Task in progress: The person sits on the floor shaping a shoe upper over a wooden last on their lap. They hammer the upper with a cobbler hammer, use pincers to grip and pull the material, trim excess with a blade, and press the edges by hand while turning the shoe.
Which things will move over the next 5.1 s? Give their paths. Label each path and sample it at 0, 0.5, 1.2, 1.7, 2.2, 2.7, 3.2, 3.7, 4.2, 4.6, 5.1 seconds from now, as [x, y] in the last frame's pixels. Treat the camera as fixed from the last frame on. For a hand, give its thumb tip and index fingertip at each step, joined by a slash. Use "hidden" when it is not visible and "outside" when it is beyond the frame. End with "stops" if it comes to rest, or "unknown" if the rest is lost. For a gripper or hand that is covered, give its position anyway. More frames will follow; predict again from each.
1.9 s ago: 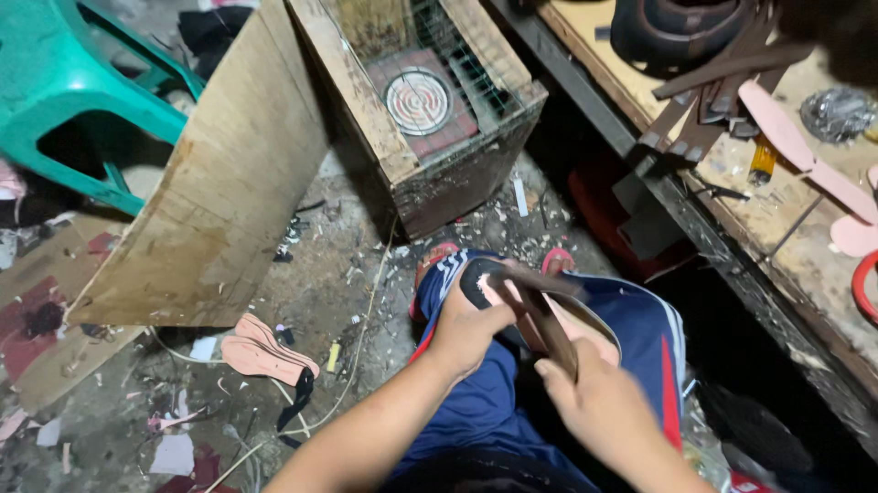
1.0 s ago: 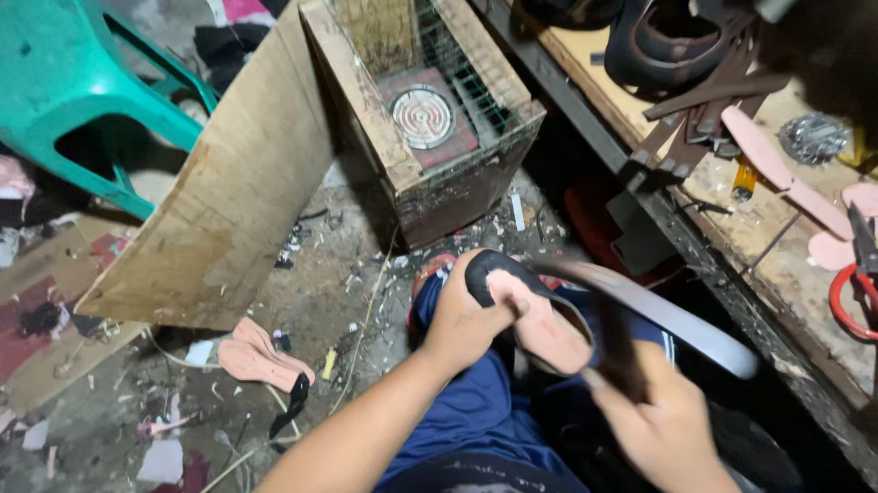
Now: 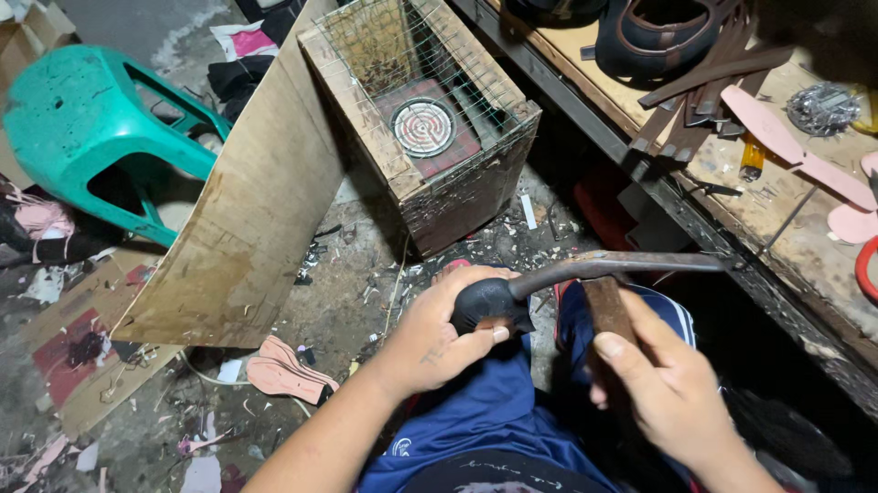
black shoe on wooden last with pink insole: [490, 308] [512, 293] [614, 315] [628, 313] [629, 314] [639, 310] [614, 297] [611, 309] [599, 314] [585, 314] [592, 386]
cobbler hammer with wooden handle: [612, 318] [621, 330] [789, 369] [724, 394] [771, 407] [845, 324] [846, 247] [855, 281] stops
metal pincers with grey handles: hidden hidden [654, 451] [654, 451] [654, 451] [654, 451] [654, 451] [654, 451] [654, 451] [635, 448] hidden
left hand: [495, 336]/[507, 280] [525, 320]/[530, 264] [647, 351]/[670, 311] [662, 344]/[686, 305] [659, 343]/[682, 305] [636, 340]/[657, 294] [622, 330]/[635, 281] [636, 334]/[646, 293] [633, 337]/[641, 296] [591, 308]/[575, 269] [588, 368]/[582, 322]
right hand: [609, 340]/[599, 289] [622, 350]/[619, 305] [813, 389]/[836, 345] [751, 407]/[759, 385] [783, 399]/[807, 380] [856, 352]/outside [850, 266]/outside [670, 327]/[690, 278] [691, 311]/[669, 289] [635, 465]/[633, 425] [654, 452]/[638, 416]

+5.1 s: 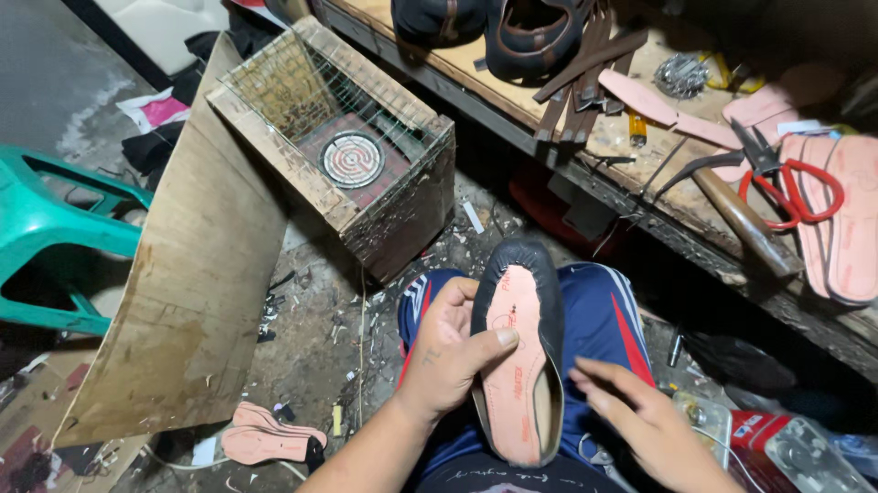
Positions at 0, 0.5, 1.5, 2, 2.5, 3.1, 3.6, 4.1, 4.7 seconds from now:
black shoe on wooden last with pink insole: [517, 349] [525, 318] [522, 333] [495, 338] [482, 338] [447, 349] [456, 353] [470, 353] [429, 288]
metal pincers with grey handles: hidden hidden [584, 388] [584, 388] hidden hidden hidden hidden [604, 433]
left hand: [508, 334]/[499, 296] [482, 312]/[507, 304] [517, 327]/[526, 297] [487, 329]/[497, 306] [483, 321]/[483, 308] [449, 304]/[446, 256] [466, 323]/[456, 263] [494, 335]/[475, 269] [457, 319]/[422, 230]
right hand: [600, 399]/[584, 373] [549, 367]/[563, 355] [565, 264]/[550, 244] [523, 290]/[510, 254] [516, 312]/[511, 270] [474, 297]/[467, 292] [481, 302]/[471, 282] [493, 296]/[494, 290] [601, 426]/[618, 390]

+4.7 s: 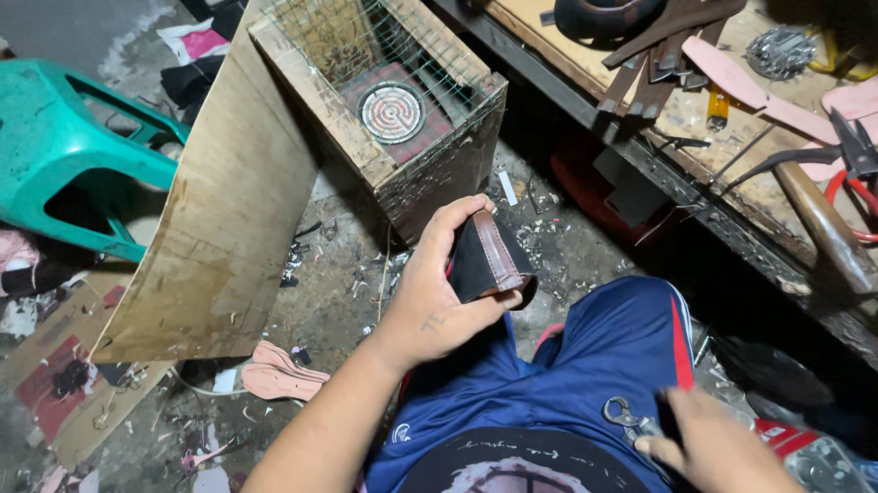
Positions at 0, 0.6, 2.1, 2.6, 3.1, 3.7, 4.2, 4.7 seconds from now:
black shoe on wooden last with pink insole: [487, 263] [540, 307] [503, 228] [528, 268] [517, 268] [556, 258] [546, 258] [553, 275]
metal pincers with grey handles: [642, 435] [604, 405] [550, 233] [603, 328] [576, 309] [619, 286] [601, 305] [619, 316]
left hand: [514, 301]/[486, 198] [547, 346]/[531, 245] [507, 247]/[504, 165] [520, 296]/[538, 224] [525, 303]/[523, 223] [559, 294]/[552, 199] [540, 294]/[545, 203] [533, 305]/[567, 233]
right hand: [635, 425]/[657, 391] [608, 437]/[576, 376] [516, 247]/[536, 226] [574, 346]/[533, 324] [536, 328]/[538, 303] [599, 316]/[597, 271] [566, 322]/[563, 308] [582, 349]/[576, 301]

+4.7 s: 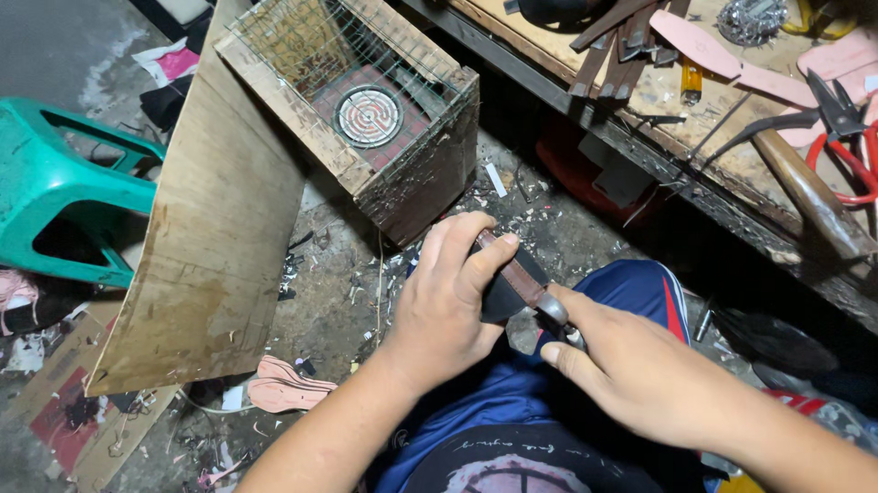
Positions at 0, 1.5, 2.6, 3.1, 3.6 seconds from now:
black shoe on wooden last with pink insole: [508, 278] [456, 333] [417, 327] [481, 315] [529, 309]
metal pincers with grey handles: [560, 320] [455, 230] [558, 348] [626, 358] [626, 358]
left hand: [495, 308]/[511, 236] [450, 252]/[449, 239] [385, 274]/[390, 247] [466, 216]/[492, 228] [486, 305]/[525, 289]
right hand: [546, 349]/[541, 299] [459, 245]/[470, 223] [570, 384]/[558, 339] [681, 168]/[690, 132] [739, 120]/[743, 110]

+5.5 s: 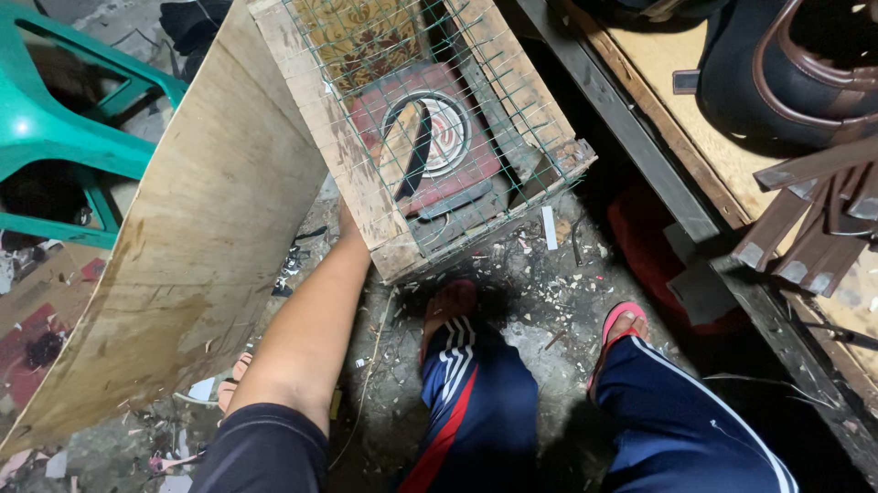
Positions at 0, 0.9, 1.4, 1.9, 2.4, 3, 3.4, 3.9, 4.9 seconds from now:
black shoe on wooden last with pink insole: [405, 153] [409, 150] [318, 275] outside outside outside outside outside outside
left hand: [359, 155]/[378, 143] [397, 170]/[389, 146] [336, 275]/[312, 253] outside outside outside outside outside outside

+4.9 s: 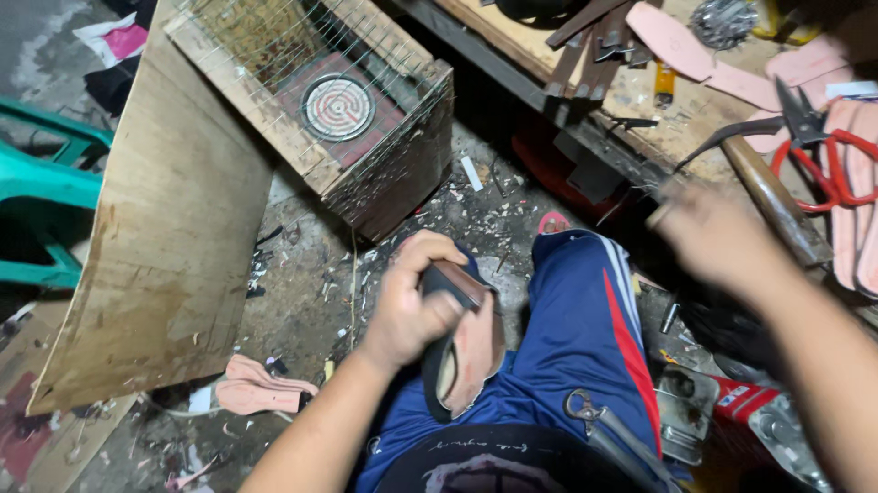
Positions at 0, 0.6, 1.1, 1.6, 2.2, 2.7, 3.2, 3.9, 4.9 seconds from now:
black shoe on wooden last with pink insole: [462, 340] [404, 279] [439, 297] [447, 302] [433, 323] [468, 276] [481, 287] [474, 310] [505, 293]
metal pincers with grey handles: [615, 435] [615, 435] [615, 435] [615, 435] [615, 435] [615, 435] [572, 422] [457, 364] [500, 332]
thin metal rod tool: [656, 196] [686, 143] [710, 100] stops
left hand: [459, 297]/[454, 254] [406, 300]/[407, 221] [460, 329]/[440, 241] [374, 240]/[379, 214] [364, 272]/[380, 243] [432, 306]/[433, 274] [426, 322]/[435, 289] [423, 349]/[432, 325] [476, 314]/[476, 269]
right hand: [647, 207]/[653, 183] [635, 102]/[660, 88] [490, 319]/[494, 307] [477, 332]/[485, 274] [460, 360]/[469, 309] [521, 298]/[507, 253] [558, 435]/[577, 415] [465, 379]/[478, 363] [527, 350]/[527, 322]

